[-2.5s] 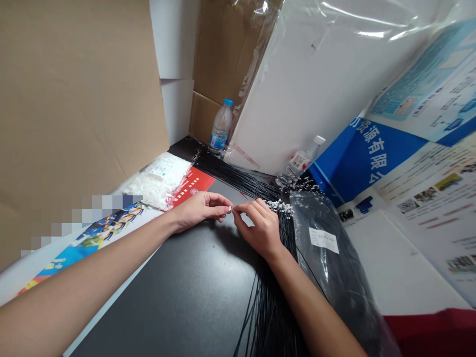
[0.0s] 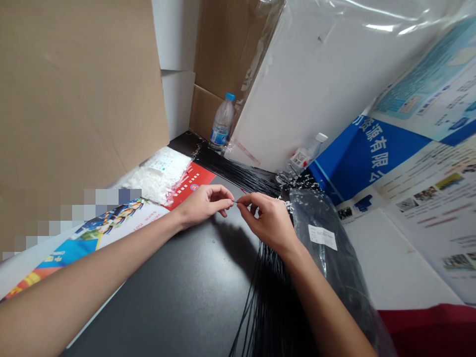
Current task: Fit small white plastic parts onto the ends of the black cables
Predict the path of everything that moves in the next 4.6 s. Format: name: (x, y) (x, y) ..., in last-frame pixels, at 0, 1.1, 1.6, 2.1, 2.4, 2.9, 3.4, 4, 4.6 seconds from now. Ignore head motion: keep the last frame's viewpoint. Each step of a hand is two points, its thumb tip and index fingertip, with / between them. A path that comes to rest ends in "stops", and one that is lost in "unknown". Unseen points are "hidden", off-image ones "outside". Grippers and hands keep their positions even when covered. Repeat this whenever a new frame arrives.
thin black cable: (301, 248) (300, 251) (295, 246) (295, 246) (294, 246) (292, 247) (289, 244) stops

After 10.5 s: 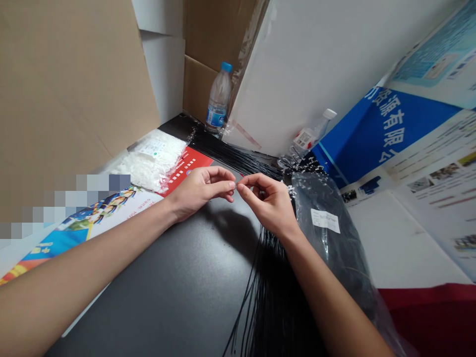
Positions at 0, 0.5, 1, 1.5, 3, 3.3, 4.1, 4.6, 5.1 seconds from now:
thin black cable: (286, 223) (288, 225) (289, 224) (290, 222) (262, 191) (264, 181) (292, 224) (309, 229) (316, 232)
small white plastic part: (235, 185) (238, 186) (239, 186) (238, 186) (213, 163) (212, 167) (229, 189) (233, 192) (238, 190)
left hand: (239, 186)/(235, 183) (243, 188)/(239, 184) (242, 188)/(240, 185) (243, 188)/(241, 185) (214, 164)/(212, 161) (212, 167)/(211, 164) (230, 188)/(229, 187) (236, 191)/(233, 189) (242, 191)/(237, 187)
right hand: (238, 187)/(238, 190) (241, 190)/(241, 193) (241, 188)/(241, 193) (240, 189)/(240, 194) (269, 197)/(272, 205) (300, 191)/(300, 197) (254, 198)/(253, 195) (246, 200)/(242, 205) (240, 193)/(240, 198)

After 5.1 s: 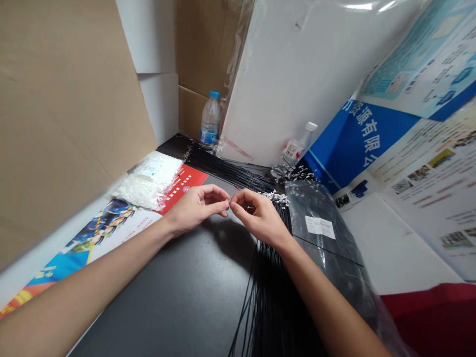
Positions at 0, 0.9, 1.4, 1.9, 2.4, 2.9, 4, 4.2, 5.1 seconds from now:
thin black cable: (301, 239) (301, 230) (302, 230) (303, 228) (304, 228) (304, 226) (303, 221) stops

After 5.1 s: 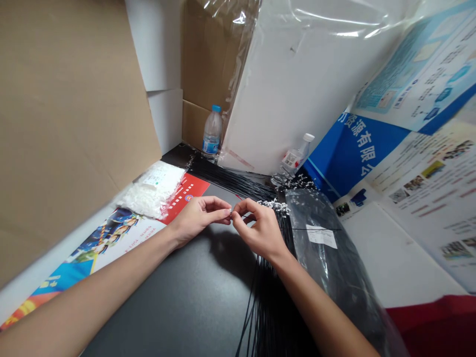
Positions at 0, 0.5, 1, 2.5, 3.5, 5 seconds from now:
thin black cable: (300, 229) (300, 231) (249, 215) (274, 221) (247, 180) hidden
small white plastic part: (231, 211) (229, 211) (210, 193) hidden hidden hidden
left hand: (234, 212)/(230, 211) (235, 212)/(229, 211) (214, 191)/(213, 190) (232, 218)/(234, 218) (230, 219)/(233, 217) (165, 210)/(165, 218)
right hand: (234, 214)/(233, 219) (232, 214)/(231, 218) (280, 233)/(262, 201) (251, 222)/(243, 218) (212, 162)/(211, 164) (301, 185)/(300, 196)

